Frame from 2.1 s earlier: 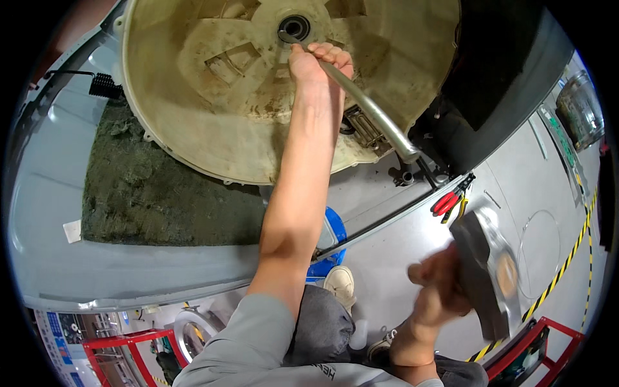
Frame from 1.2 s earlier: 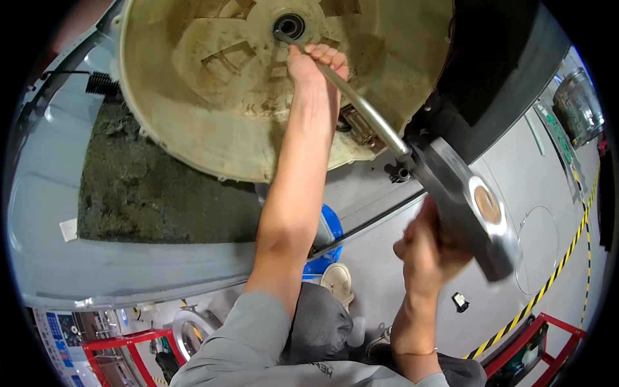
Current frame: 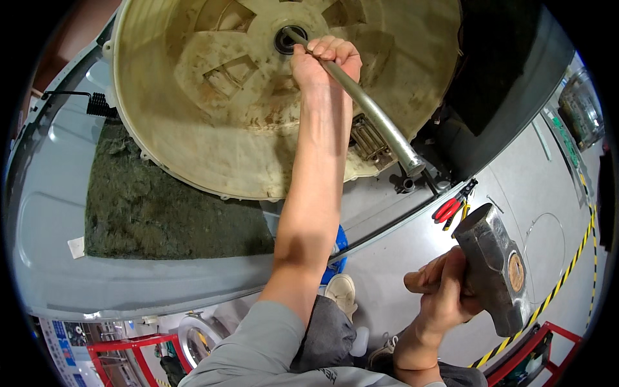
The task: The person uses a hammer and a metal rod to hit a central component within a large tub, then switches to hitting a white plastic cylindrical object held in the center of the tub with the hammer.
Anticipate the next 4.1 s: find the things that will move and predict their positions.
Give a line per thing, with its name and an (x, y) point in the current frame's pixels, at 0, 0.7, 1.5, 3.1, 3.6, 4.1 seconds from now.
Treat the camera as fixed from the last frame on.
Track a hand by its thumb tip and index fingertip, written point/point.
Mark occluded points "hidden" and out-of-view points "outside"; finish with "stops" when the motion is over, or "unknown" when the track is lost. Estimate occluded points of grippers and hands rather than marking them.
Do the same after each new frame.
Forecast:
sledge hammer with wooden handle: (488, 269) (488, 295) (501, 289) hidden hidden hidden
long metal rod: (353, 91) (368, 95) (354, 93) (445, 267) (413, 257) (424, 222)
left hand: (303, 45)/(312, 49) (309, 51)/(322, 55) (302, 48)/(314, 54) (458, 133)/(461, 162) (417, 193)/(425, 215) (428, 199)/(424, 241)
right hand: (457, 255)/(468, 237) (453, 263)/(452, 261) (468, 272)/(486, 249) unknown

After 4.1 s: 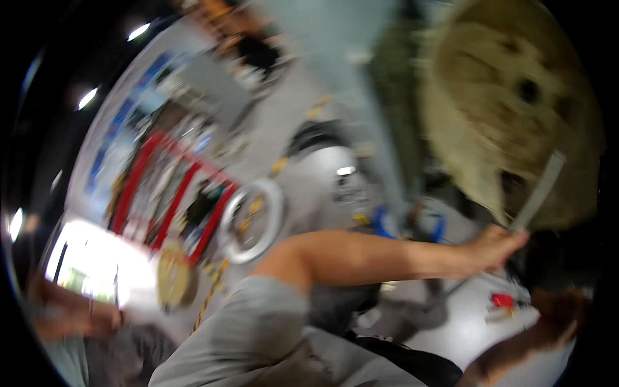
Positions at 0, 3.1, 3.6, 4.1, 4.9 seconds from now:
long metal rod: (506, 240) (493, 220) (492, 220) (506, 228) (497, 244)
left hand: (518, 227)/(496, 253) (500, 190)/(501, 204) (501, 186)/(502, 201) (520, 198)/(521, 205) (493, 240)/(480, 246)

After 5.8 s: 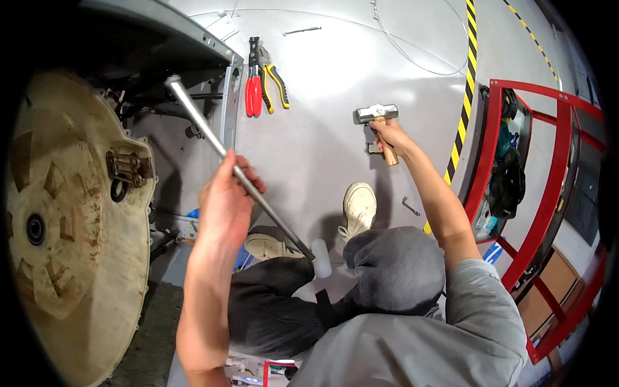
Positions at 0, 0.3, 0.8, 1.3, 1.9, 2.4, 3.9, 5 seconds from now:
sledge hammer with wooden handle: (378, 124) (388, 163) (410, 244) (447, 325) outside (397, 383) (333, 280) (71, 212)
long metal rod: (238, 172) (287, 201) (303, 150) stops
left hand: (236, 152)/(248, 163) (291, 188)/(292, 194) (301, 147)/(292, 148) (258, 248)/(251, 252) outside (296, 305)/(282, 302) (41, 232)/(52, 220) (35, 234)/(35, 212)
right hand: (372, 123)/(375, 128) (382, 165)/(384, 173) (406, 252)/(403, 260) (436, 344)/(428, 349) outside (391, 385)/(388, 386) (311, 301)/(326, 294) (77, 233)/(81, 217)

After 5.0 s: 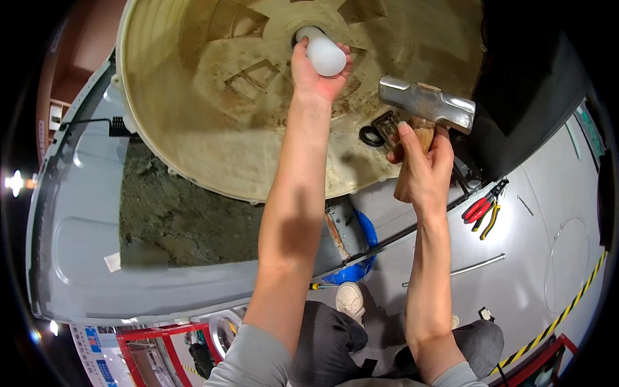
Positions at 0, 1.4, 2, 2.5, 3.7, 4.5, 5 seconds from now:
sledge hammer with wooden handle: (424, 114) (406, 109) (363, 82) (383, 108) (385, 111) (402, 144) (396, 141)
white plastic cylinder: (321, 52) (345, 33) (348, 27) (368, 24) (355, 34) (333, 34) (327, 39)
right hand: (407, 124)/(411, 124) (374, 112)/(382, 105) (354, 101)/(357, 95) (365, 117)/(366, 115) (361, 115)/(366, 108) (360, 135)/(374, 124) (350, 126)/(364, 110)

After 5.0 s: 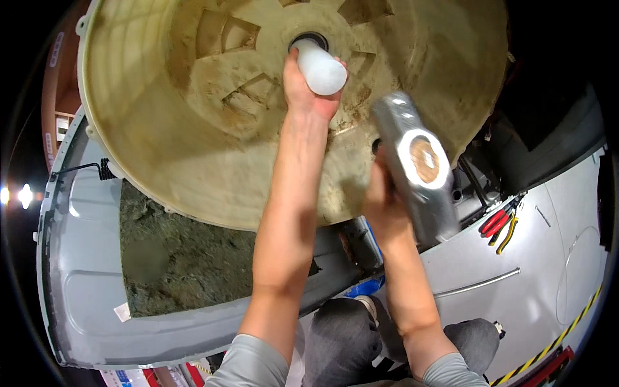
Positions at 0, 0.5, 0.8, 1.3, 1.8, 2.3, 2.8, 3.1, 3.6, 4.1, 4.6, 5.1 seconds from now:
sledge hammer with wooden handle: (414, 169) (404, 144) (433, 167) (452, 184) (447, 161) (421, 184) (374, 102) (425, 148) (447, 191) (458, 207) (434, 150) (373, 104)
white plastic cylinder: (319, 67) (331, 60) (330, 61) (332, 61) (329, 63) (322, 60) (323, 58) (325, 62) (325, 70) (329, 69) (329, 72) (318, 65)
left hand: (294, 50)/(322, 49) (302, 44)/(332, 45) (302, 44)/(332, 46) (304, 40)/(326, 41) (301, 43)/(326, 45) (291, 42)/(325, 43) (297, 40)/(325, 39) (297, 45)/(325, 44) (301, 51)/(325, 52) (300, 51)/(324, 52) (303, 54)/(331, 56) (298, 49)/(324, 51)
right hand: (361, 151)/(377, 132) (377, 154)/(379, 144) (388, 160)/(394, 149) (385, 145)/(384, 139) (406, 152)/(400, 158) (367, 152)/(380, 138) (362, 124)/(365, 111) (391, 161)/(386, 156) (397, 186)/(396, 179) (379, 173)/(382, 168) (394, 154)/(392, 151) (354, 123)/(360, 116)

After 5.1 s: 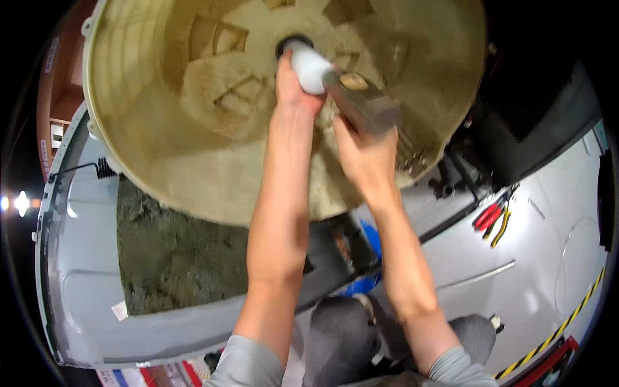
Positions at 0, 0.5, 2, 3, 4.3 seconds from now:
sledge hammer with wooden handle: (362, 104) (447, 209) (396, 160) (395, 163) (393, 144)
white plastic cylinder: (309, 68) (324, 74) (309, 71) (313, 75) (318, 76)
right hand: (345, 122)/(350, 116) (376, 179)/(379, 167) (362, 161)/(373, 149) (368, 171)/(369, 162) (365, 148)/(367, 149)

